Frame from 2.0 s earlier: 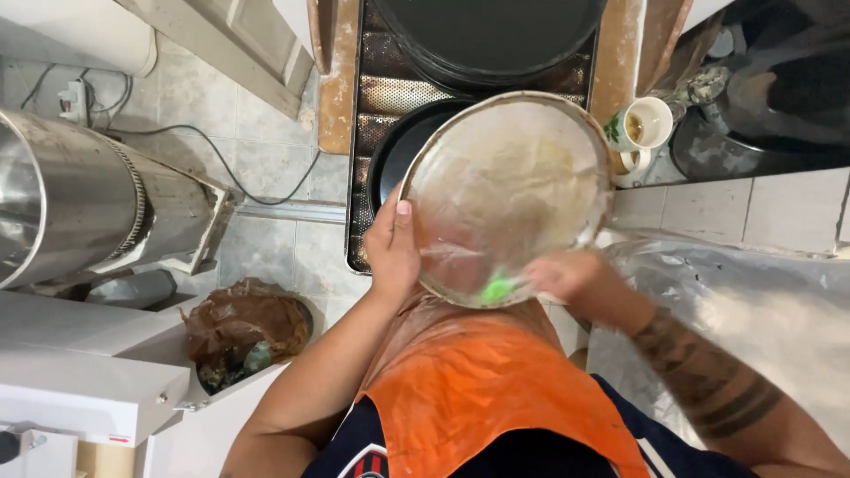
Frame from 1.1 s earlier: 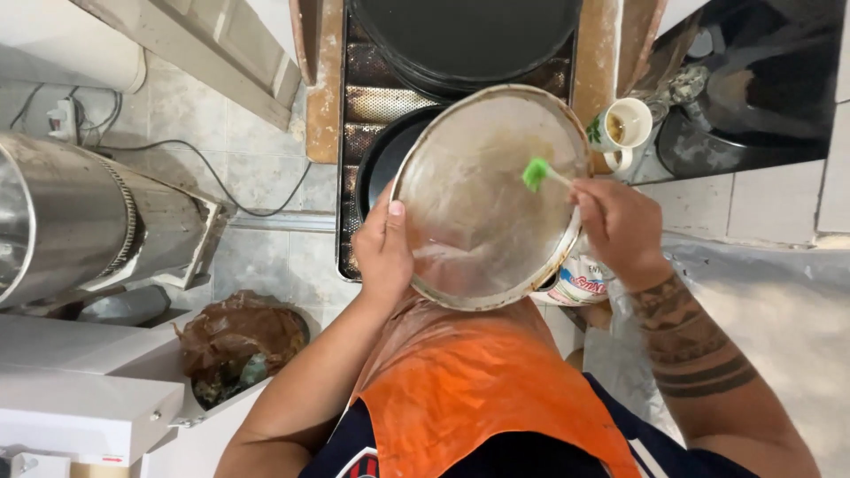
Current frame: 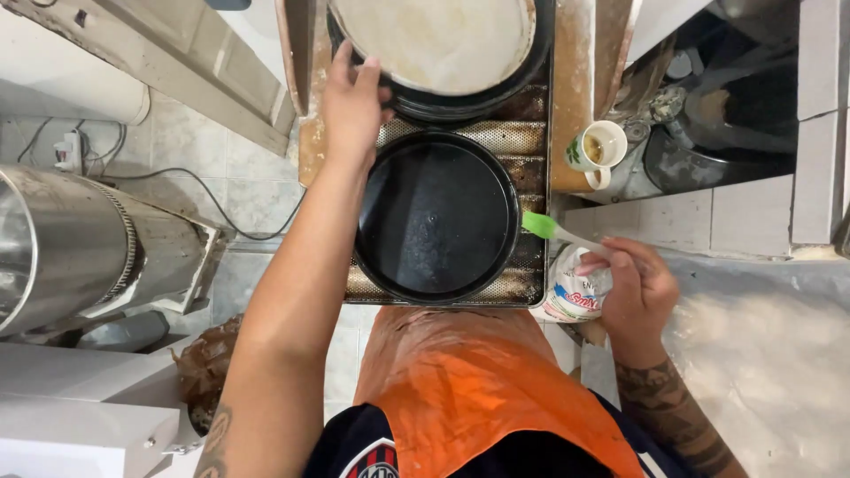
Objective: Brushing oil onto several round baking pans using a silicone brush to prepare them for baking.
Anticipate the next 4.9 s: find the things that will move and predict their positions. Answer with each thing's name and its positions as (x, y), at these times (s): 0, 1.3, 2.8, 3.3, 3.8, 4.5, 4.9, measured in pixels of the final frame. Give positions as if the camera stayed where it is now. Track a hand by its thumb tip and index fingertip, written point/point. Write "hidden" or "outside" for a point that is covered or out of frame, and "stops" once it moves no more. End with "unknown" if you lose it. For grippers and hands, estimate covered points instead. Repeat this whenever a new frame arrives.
round silver baking pan: (433, 20) (426, 61) stops
green silicone brush: (564, 235) (639, 168) (443, 187) (488, 169) (418, 307) (389, 302) (411, 312)
round black baking pan: (436, 216) (431, 225) (415, 223) (412, 227) (417, 218) (432, 214) (433, 217)
left hand: (368, 66)/(344, 49) (350, 211)/(352, 207) (327, 243)/(322, 219) (320, 244)/(315, 221) (328, 233)/(322, 209) (338, 231)/(334, 207) (346, 238)/(337, 212)
right hand: (620, 251)/(605, 244) (671, 178)/(665, 177) (458, 218)/(452, 211) (497, 191)/(494, 183) (446, 310)/(435, 297) (423, 316)/(413, 304) (437, 322)/(425, 310)

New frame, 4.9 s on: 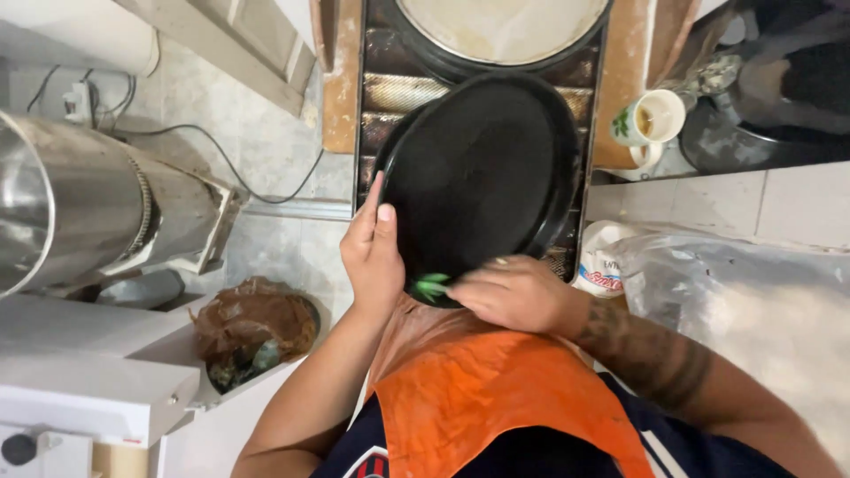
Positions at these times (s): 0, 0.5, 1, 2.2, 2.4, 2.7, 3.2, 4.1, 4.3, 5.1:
green silicone brush: (445, 288) (466, 286) (623, 216) (661, 129) (690, 147) (507, 149) (497, 234) (413, 288) (526, 175) (493, 264)
round black baking pan: (477, 189) (454, 190) outside outside stops
round black baking pan: hidden hidden (476, 193) (453, 198) (455, 206) (471, 201) (444, 195) (452, 198) (436, 198) (422, 203)
left hand: (382, 207)/(373, 178) (361, 213)/(349, 184) (409, 5)/outside (366, 194)/(360, 187) (371, 204)/(369, 191) (384, 205)/(382, 185) (354, 214)/(350, 190) (351, 225)/(349, 201) (336, 229)/(332, 205) (323, 239)/(316, 211)
right hand: (473, 300)/(460, 286) (502, 292)/(487, 286) (699, 243)/(675, 232) (687, 127)/(688, 123) (727, 156)/(720, 153) (556, 156)/(536, 149) (508, 236)/(503, 232) (440, 292)/(442, 290) (537, 207)/(530, 200) (520, 253)/(512, 250)

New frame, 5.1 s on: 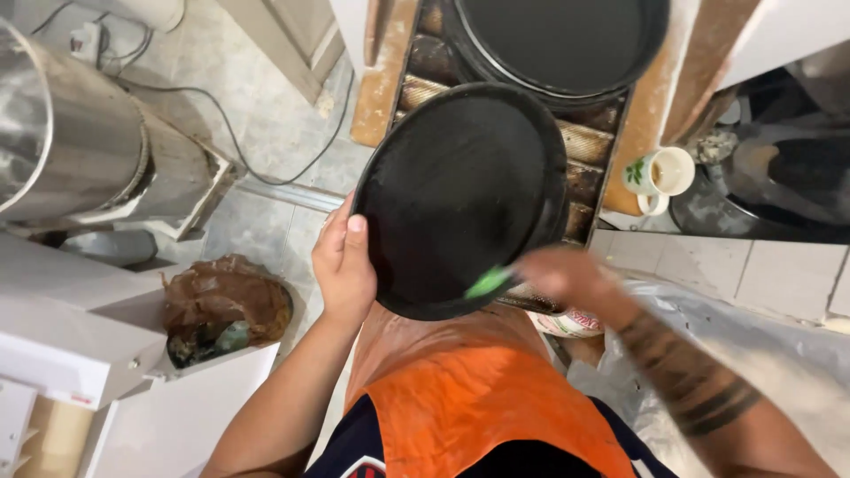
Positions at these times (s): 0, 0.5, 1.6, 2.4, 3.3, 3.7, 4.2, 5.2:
green silicone brush: (505, 276) (447, 302) (705, 195) (700, 194) (447, 229) (407, 242) (450, 286) (541, 203)
round black baking pan: (458, 202) (481, 202) (561, 24) stops
round black baking pan: hidden hidden (476, 205) (478, 211) (469, 204) (471, 204) (448, 199) (438, 206)
left hand: (357, 218)/(354, 189) (380, 212)/(380, 181) (416, 168)/(389, 163) (399, 194)/(406, 194) (382, 212)/(396, 215) (380, 204)/(395, 207) (358, 213)/(375, 212) (337, 235)/(355, 236)
right hand: (534, 270)/(525, 266) (479, 313)/(464, 301) (746, 213)/(735, 207) (730, 210)/(724, 207) (479, 240)/(473, 237) (432, 254)/(429, 250) (497, 275)/(487, 260) (552, 214)/(550, 198)

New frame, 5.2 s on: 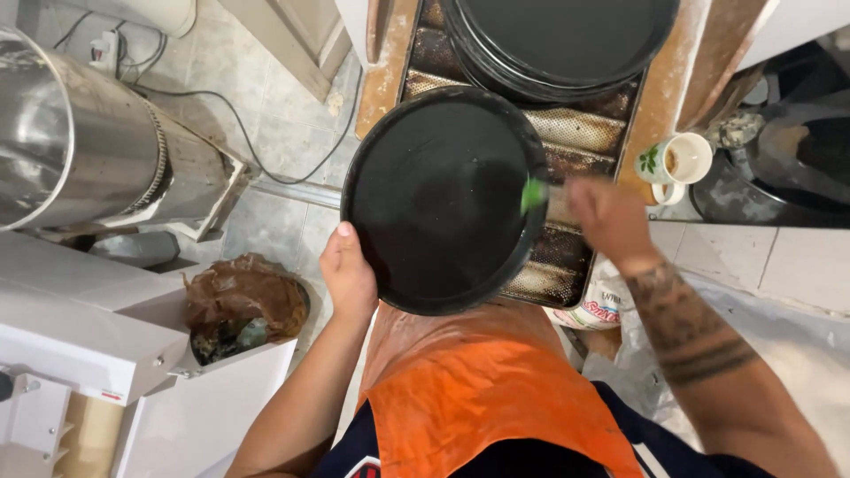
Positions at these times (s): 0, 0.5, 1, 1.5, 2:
green silicone brush: (549, 194) (549, 178) (426, 184) (428, 270) (520, 174)
round black baking pan: (444, 200) (455, 202) (468, 206) (450, 211) (436, 193)
left hand: (344, 233)/(362, 233) (355, 230)/(375, 234) (374, 232)/(389, 228) (353, 237)/(372, 238) (327, 230)/(350, 236)
right hand: (560, 205)/(558, 188) (554, 204)/(546, 199) (470, 185)/(452, 178) (463, 260)/(452, 256) (548, 188)/(534, 199)

